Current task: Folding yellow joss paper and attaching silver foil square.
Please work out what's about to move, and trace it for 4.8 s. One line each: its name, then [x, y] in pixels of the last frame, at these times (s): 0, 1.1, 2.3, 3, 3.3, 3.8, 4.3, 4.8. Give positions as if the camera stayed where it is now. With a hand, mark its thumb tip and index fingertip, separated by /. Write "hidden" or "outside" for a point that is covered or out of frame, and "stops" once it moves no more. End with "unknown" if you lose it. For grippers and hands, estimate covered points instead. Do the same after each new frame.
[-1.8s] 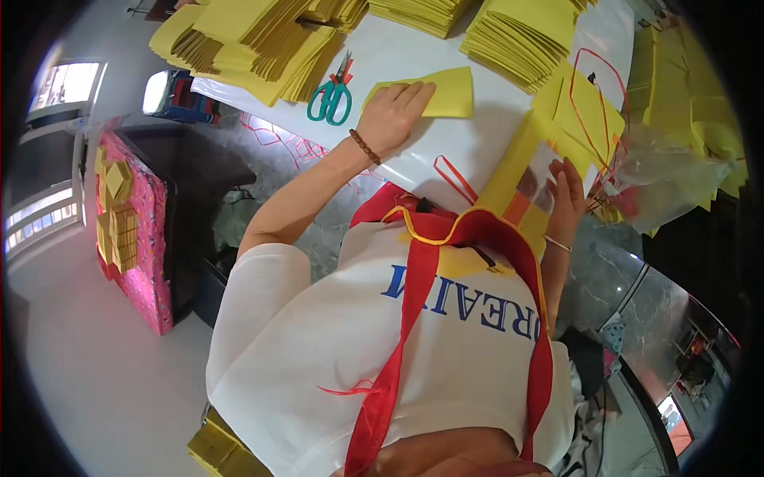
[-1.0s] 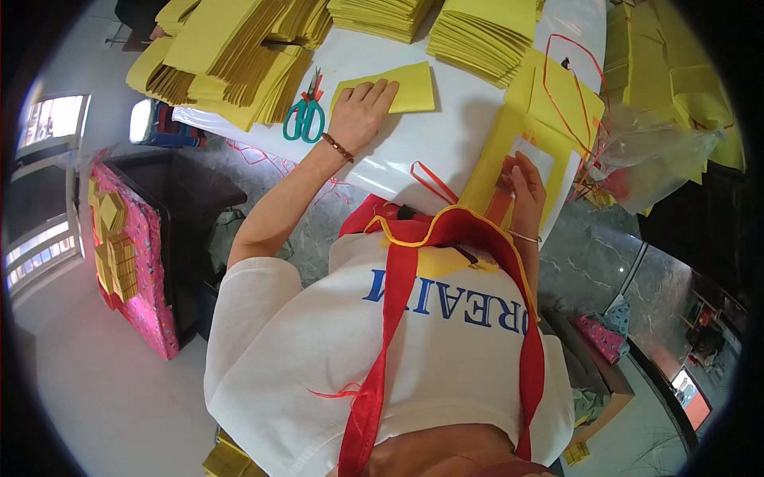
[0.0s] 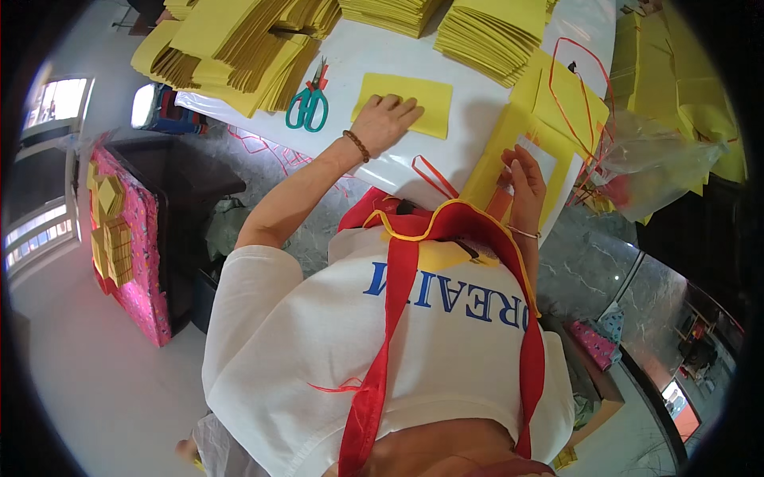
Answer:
folded yellow joss paper: [403, 105] [375, 66] [368, 61] stops
yellow joss paper with silver foil: [521, 167] [521, 167] [524, 177] [531, 180] stops
left hand: [402, 122]/[417, 108] [380, 94]/[384, 69] [489, 167]/[490, 133] [484, 220]/[495, 209] [495, 204]/[494, 199] [496, 195]/[491, 194] [498, 188]/[494, 189] [478, 174]/[507, 172]
right hand: [515, 163]/[515, 148] [521, 173]/[523, 158] [542, 197]/[559, 182] [542, 206]/[536, 192] [575, 213]/[548, 185] [577, 216]/[550, 185] [559, 215]/[550, 189] [538, 218]/[545, 200]

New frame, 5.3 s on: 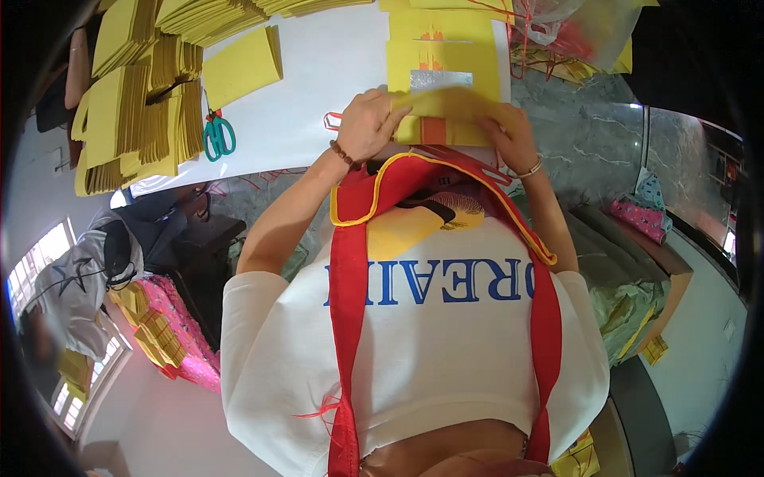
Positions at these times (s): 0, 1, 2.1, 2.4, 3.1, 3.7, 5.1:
yellow joss paper with silver foil: [444, 83] [447, 73] [448, 64] [438, 53] [237, 66] [253, 65] [249, 68]
left hand: [401, 115]/[401, 112] [417, 79]/[403, 39] [455, 116]/[463, 83] [457, 98]/[464, 70] [258, 83]/[248, 53] [268, 90]/[258, 62] [247, 102]/[233, 84]
right hand: [478, 125]/[476, 108] [472, 89]/[479, 71] [470, 107]/[478, 79] [485, 86]/[488, 65] [274, 63]/[274, 33] [285, 72]/[289, 49] [286, 74]/[282, 52]

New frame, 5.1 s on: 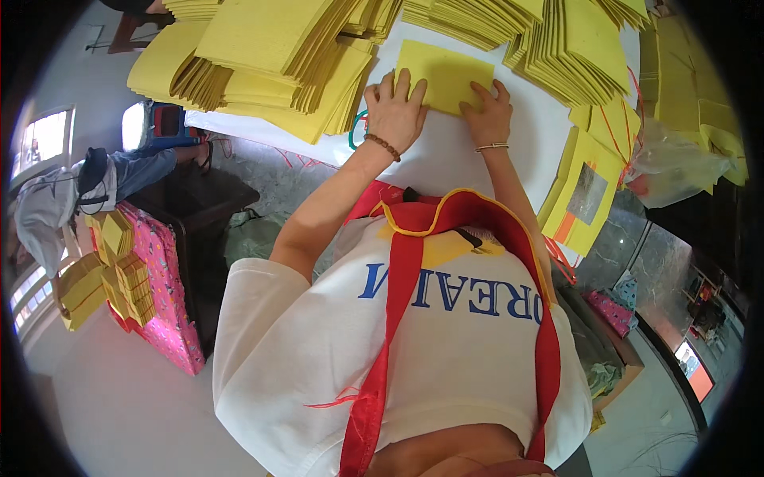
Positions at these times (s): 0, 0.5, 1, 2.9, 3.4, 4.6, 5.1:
left hand: [421, 108]/[421, 82] [401, 139]/[390, 111] [412, 122]/[415, 97] [509, 156]/[513, 135] [552, 185]/[563, 162] [553, 207]/[545, 205] [555, 204]/[551, 204]
right hand: [463, 105]/[470, 83] [438, 113]/[443, 88] [435, 124]/[444, 100] [597, 204]/[610, 193] [590, 205]/[603, 194] [610, 208]/[594, 190] [613, 211]/[596, 193]

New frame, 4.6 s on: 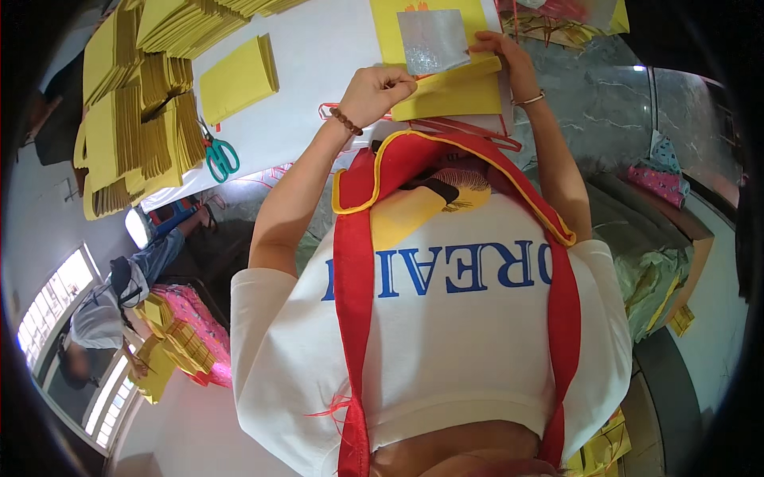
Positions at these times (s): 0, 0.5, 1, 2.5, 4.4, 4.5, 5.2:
yellow joss paper with silver foil: [434, 48] [435, 46] [434, 35] [438, 44] [234, 81] stops
left hand: [410, 86]/[408, 90] [408, 80]/[410, 84] [401, 80]/[414, 54] [395, 47]/[377, 30] [242, 98]/[241, 71] [245, 98]/[244, 72] [265, 101]/[245, 78]
right hand: [504, 37]/[476, 34] [512, 38]/[477, 35] [478, 61]/[472, 45] [473, 67]/[480, 46] [512, 52]/[506, 39] [512, 52]/[506, 40] [499, 58]/[498, 40]

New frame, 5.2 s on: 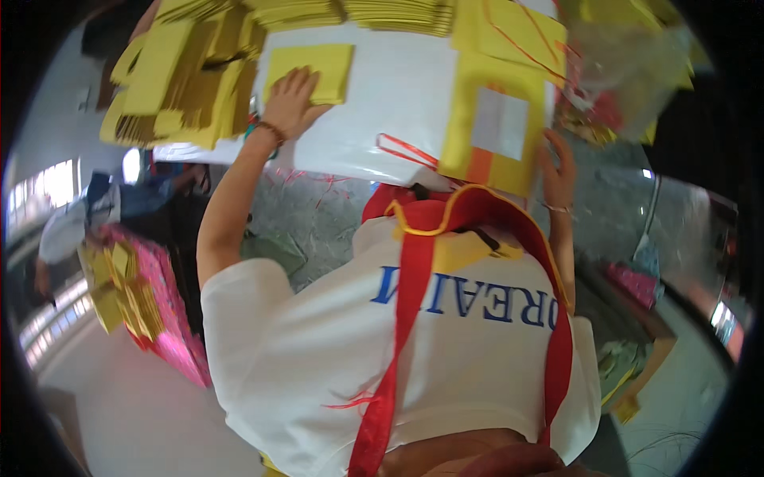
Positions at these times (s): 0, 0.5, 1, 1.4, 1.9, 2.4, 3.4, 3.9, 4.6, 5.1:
left hand: [324, 103]/[315, 73] [457, 152]/[473, 133] [480, 161]/[480, 157] [478, 151]/[476, 150] [475, 130]/[480, 131] [454, 139]/[477, 123] [458, 126]/[452, 122] [496, 153]/[511, 130] [488, 159]/[502, 131] [480, 130]/[499, 117]
right hand: [541, 149]/[547, 133] [513, 154]/[516, 139] [539, 143]/[522, 138] [544, 143]/[523, 134] [516, 154]/[521, 132] [527, 158]/[529, 145] [517, 145]/[528, 130] [517, 143]/[527, 130] [493, 155]/[508, 127] [586, 142]/[580, 121]

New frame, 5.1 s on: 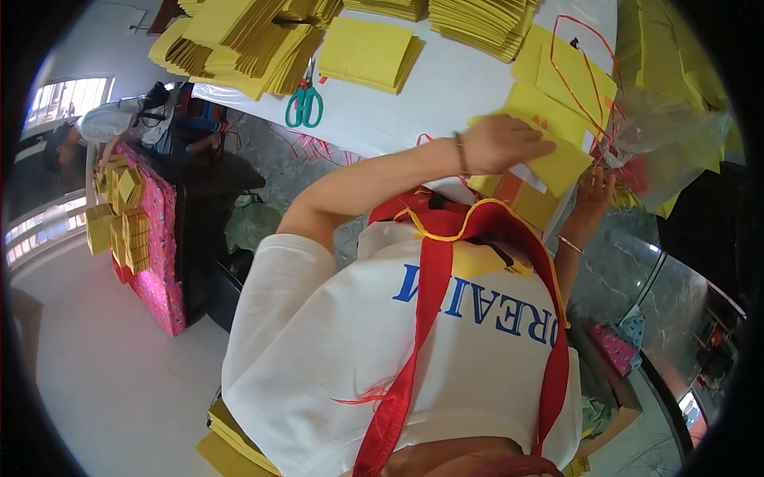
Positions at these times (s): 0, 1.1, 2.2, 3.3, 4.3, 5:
yellow joss paper with silver foil: [537, 150] [368, 55] [366, 48] stops
left hand: [517, 156]/[538, 148] [360, 79]/[381, 52] [493, 195]/[508, 185] [504, 167]/[500, 169] [485, 161]/[511, 160] [500, 144]/[492, 144]
right hand: [609, 193]/[608, 174] [584, 191]/[579, 179] [545, 188]/[549, 176] [573, 191]/[554, 176] [544, 204]/[548, 186] [546, 183]/[563, 170]

